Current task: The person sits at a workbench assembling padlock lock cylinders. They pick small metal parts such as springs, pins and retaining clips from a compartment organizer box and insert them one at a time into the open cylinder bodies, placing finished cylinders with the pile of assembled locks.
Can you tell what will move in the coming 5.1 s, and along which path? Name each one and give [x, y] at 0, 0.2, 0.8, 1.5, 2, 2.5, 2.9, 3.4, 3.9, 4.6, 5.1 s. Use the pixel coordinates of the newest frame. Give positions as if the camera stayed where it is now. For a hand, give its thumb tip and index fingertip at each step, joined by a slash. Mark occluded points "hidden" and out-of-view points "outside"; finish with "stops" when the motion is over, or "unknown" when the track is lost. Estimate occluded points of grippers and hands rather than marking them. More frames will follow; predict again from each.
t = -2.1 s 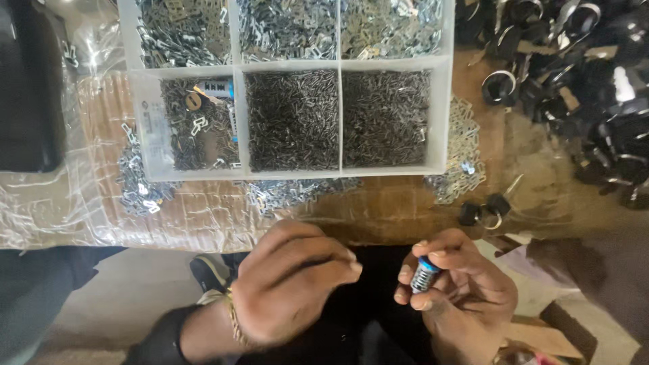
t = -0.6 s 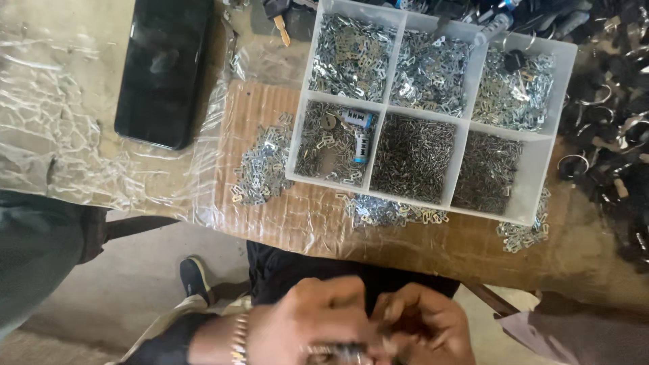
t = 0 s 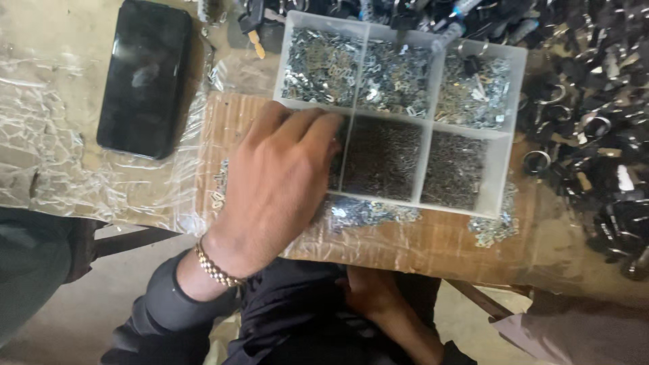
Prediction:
grey lock cylinder with blue cap: [334, 130] [335, 131] [327, 127] [435, 146] [442, 147] [439, 158] [430, 164] [424, 169] [422, 159] [429, 160] [434, 158]
left hand: [323, 147]/[331, 120] [318, 144]/[323, 119] [324, 144]/[325, 121] [377, 164]/[378, 150] [403, 161]/[401, 145] [410, 165]/[413, 151] [401, 176]/[403, 160] [402, 175]/[397, 157] [401, 166]/[388, 153] [397, 163]/[384, 162] [404, 169]/[383, 164]
right hand: [332, 276]/[333, 236] [325, 266]/[325, 237] [358, 322]/[367, 271] [439, 141]/[438, 124] [432, 160]/[451, 116] [439, 167]/[455, 132] [436, 171]/[444, 146] [432, 176]/[438, 151] [429, 170]/[435, 141] [431, 171]/[444, 139] [421, 181]/[432, 152]

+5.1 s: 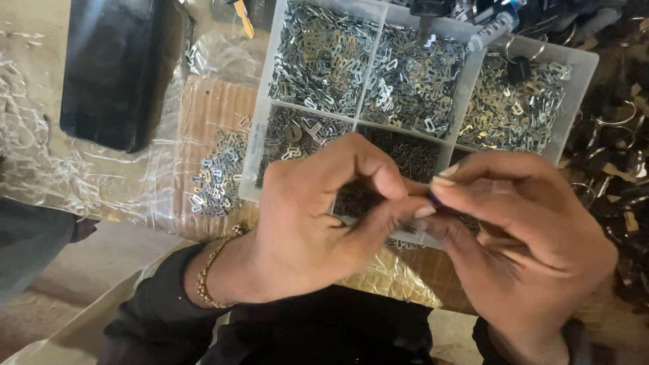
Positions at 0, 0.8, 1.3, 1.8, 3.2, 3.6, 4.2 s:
grey lock cylinder with blue cap: [452, 186] [464, 183] [455, 191] [464, 172] [455, 353] [456, 332] outside
black-headed keys on a ring: hidden hidden hidden hidden hidden [647, 171] [522, 293]
left hand: [413, 198]/[387, 191] [409, 189]/[401, 174] [428, 192]/[416, 159] [407, 173]/[411, 155] outside outside [495, 361]/[531, 353]
right hand: [433, 208]/[451, 179] [446, 190]/[481, 152] [447, 203]/[481, 170] [449, 189]/[484, 148] [438, 364]/[477, 354] [443, 347]/[477, 333] outside

